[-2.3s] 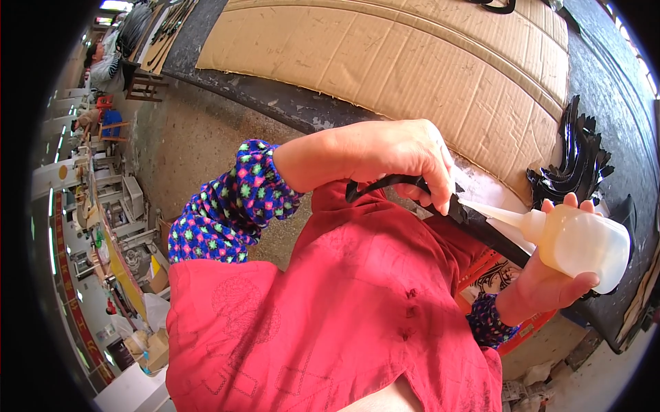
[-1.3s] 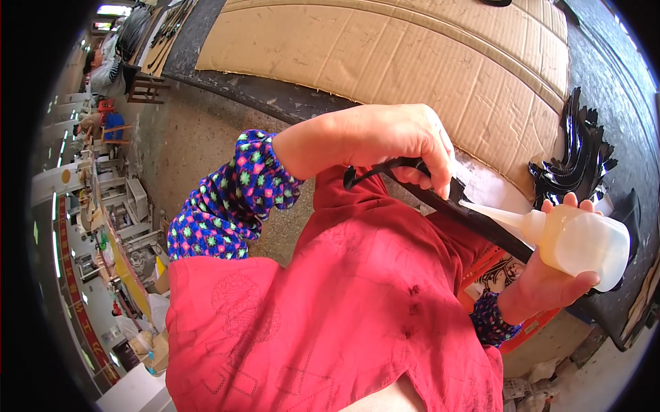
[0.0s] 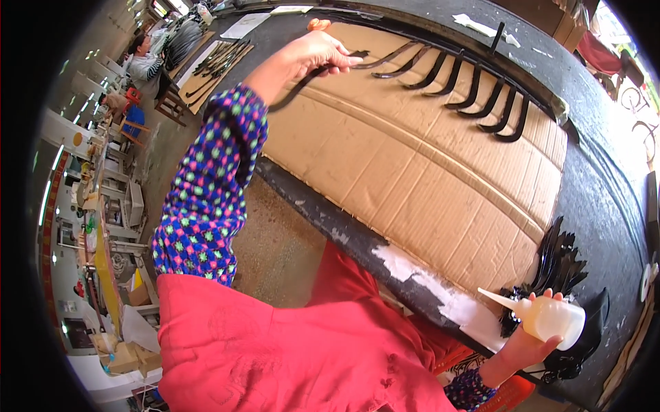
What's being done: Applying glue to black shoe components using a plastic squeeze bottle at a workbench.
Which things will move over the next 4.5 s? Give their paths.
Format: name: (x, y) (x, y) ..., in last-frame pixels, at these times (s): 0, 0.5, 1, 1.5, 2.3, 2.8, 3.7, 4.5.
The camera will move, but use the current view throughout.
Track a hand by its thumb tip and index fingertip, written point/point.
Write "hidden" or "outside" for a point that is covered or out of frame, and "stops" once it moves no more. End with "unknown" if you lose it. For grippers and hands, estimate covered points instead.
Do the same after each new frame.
translucent plastic glue squeeze bottle: (549, 319) (559, 326) (570, 354) (569, 380) (556, 349) (557, 350) (539, 340) (541, 338)
curved black shoe strip: (312, 75) (360, 64) (388, 57) stops
curved black shoe strip: hidden hidden hidden hidden (444, 275) (425, 281) (430, 290) (431, 293)
left hand: (361, 61)/(350, 64) (391, 32)/(384, 36) (535, 241)/(519, 232) (559, 261)/(549, 247) (459, 300)/(461, 286) (447, 295)/(436, 300) (438, 305)/(434, 305) (438, 311)/(435, 312)
right hand: (563, 339)/(563, 298) (572, 343)/(572, 314) (576, 380)/(587, 341) (570, 407)/(587, 366) (568, 380)/(577, 326) (566, 389)/(575, 326) (548, 368)/(559, 311) (552, 368)/(561, 310)

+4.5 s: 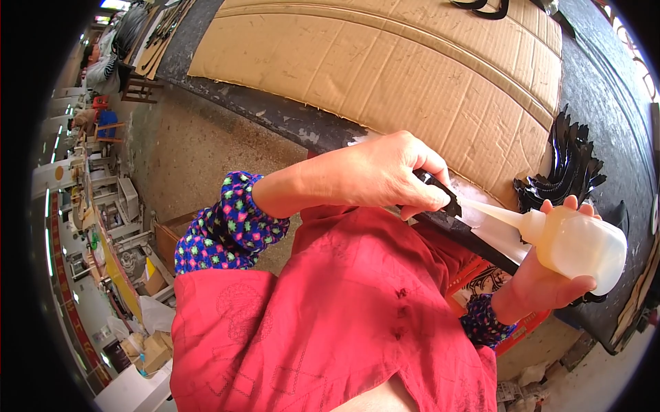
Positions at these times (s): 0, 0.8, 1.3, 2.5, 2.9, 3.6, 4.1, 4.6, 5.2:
translucent plastic glue squeeze bottle: (574, 244) (571, 245) (569, 248) (568, 253) (568, 245) (599, 270) (597, 293) (591, 315) (593, 317)
curved black shoe strip: (426, 179) (427, 176) (432, 175) (432, 176) (427, 171) (510, 22) (520, 7) (513, 10) (513, 10)
curved black shoe strip: hidden hidden hidden hidden hidden hidden hidden (572, 173) (529, 181)
left hand: (440, 203)/(437, 207) (445, 200)/(447, 200) (447, 197)/(441, 199) (445, 192)/(438, 196) (444, 189)/(438, 194) (532, 9)/(532, 5) (524, 12)/outside (575, 194)/(568, 166) (552, 186)/(566, 152)
right hand: (594, 287)/(593, 209) (593, 286)/(591, 208) (593, 287)/(590, 212) (587, 294)/(587, 217) (586, 282)/(586, 208) (606, 295)/(609, 257) (600, 322)/(610, 282) (591, 347)/(607, 303) (594, 350)/(611, 305)

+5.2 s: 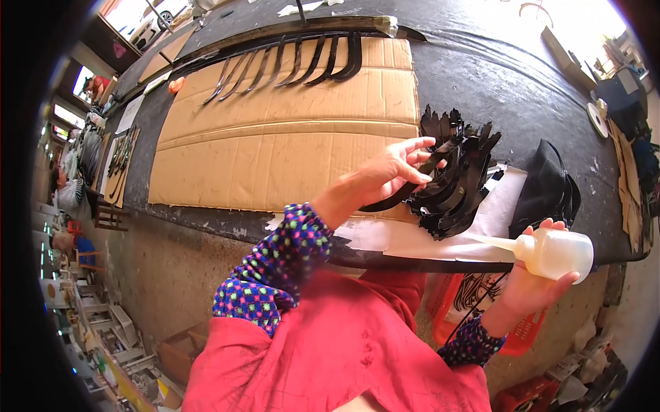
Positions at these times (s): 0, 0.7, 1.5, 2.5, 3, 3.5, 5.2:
translucent plastic glue squeeze bottle: (554, 253) (474, 183) (449, 222) (449, 223) (446, 222) hidden (453, 228)
curved black shoe strip: (408, 188) (325, 194) (317, 242) (326, 248) (326, 249) (308, 248) (308, 248)
left hand: (426, 179)/(435, 144) (341, 177)/(354, 170) (305, 246)/(310, 250) (316, 250)/(322, 254) (317, 249)/(322, 253) (317, 247)/(324, 249) (319, 248)/(325, 248)
right hand: (577, 279)/(570, 228) (501, 181)/(480, 157) (475, 247)/(461, 178) (476, 246)/(458, 181) (470, 247)/(455, 180) unknown

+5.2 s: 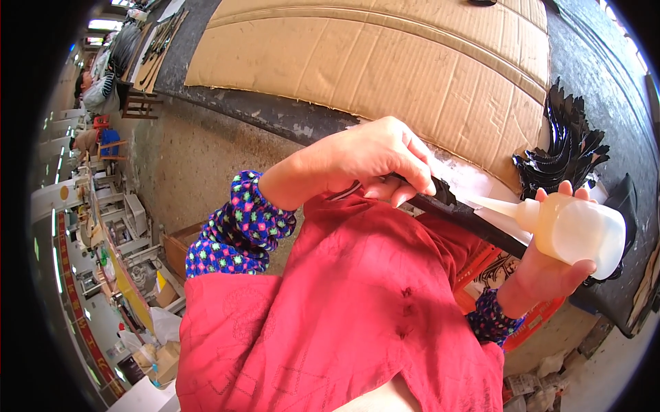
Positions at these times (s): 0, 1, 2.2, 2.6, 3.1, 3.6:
translucent plastic glue squeeze bottle: (574, 230) (576, 217) (611, 273) (616, 275) (623, 214) (592, 161)
curved black shoe strip: (404, 179) (382, 86) (512, 4) stops
curved black shoe strip: hidden hidden hidden (578, 124) (565, 151) (537, 130)
left hand: (431, 188)/(431, 188) (432, 66)/(433, 82) (578, 155)/(558, 132) (574, 135)/(564, 145) (574, 139)/(569, 135) (543, 119)/(543, 121)
right hand: (595, 270)/(589, 194) (595, 245)/(587, 187) (617, 310)/(626, 260) (622, 312)/(632, 261) (640, 243)/(634, 191) (619, 175)/(589, 138)

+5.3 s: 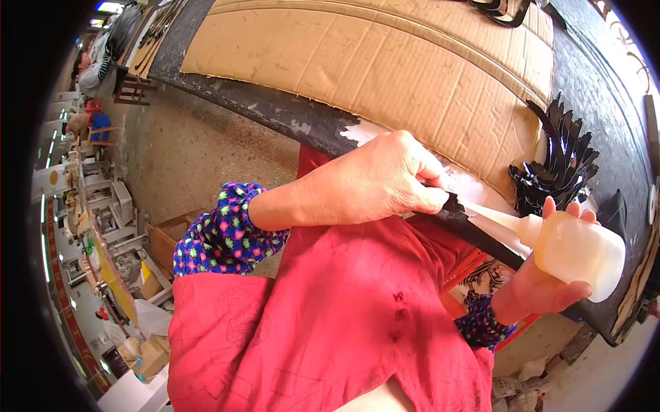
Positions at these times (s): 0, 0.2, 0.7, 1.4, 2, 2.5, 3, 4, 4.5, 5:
curved black shoe strip: (445, 200) (446, 200) (447, 201) (450, 210) (450, 209) (449, 207) (449, 201) (448, 214) (447, 212) (445, 209)
left hand: (440, 203)/(426, 197) (442, 202)/(428, 200) (445, 202)/(432, 205) (445, 210)/(434, 210) (448, 208)/(438, 211) (454, 203)/(444, 210) (449, 196)/(441, 201) (448, 211)/(437, 216) unknown

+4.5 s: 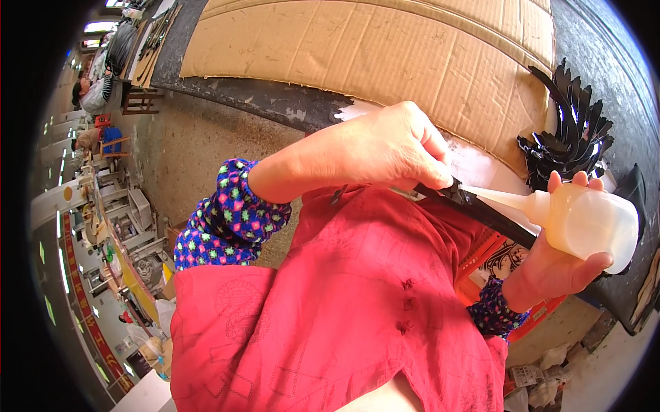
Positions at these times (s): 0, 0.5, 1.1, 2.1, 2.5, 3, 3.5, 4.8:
translucent plastic glue squeeze bottle: hidden hidden (580, 226) (583, 209) (626, 225) (625, 240) (618, 259) (575, 138)
curved black shoe strip: (450, 188) (448, 186) (447, 178) (345, 56) (518, 14) outside stops
curved black shoe strip: (554, 92) (554, 92) (554, 92) (554, 92) (554, 92) (554, 92) (549, 106) (312, 123)

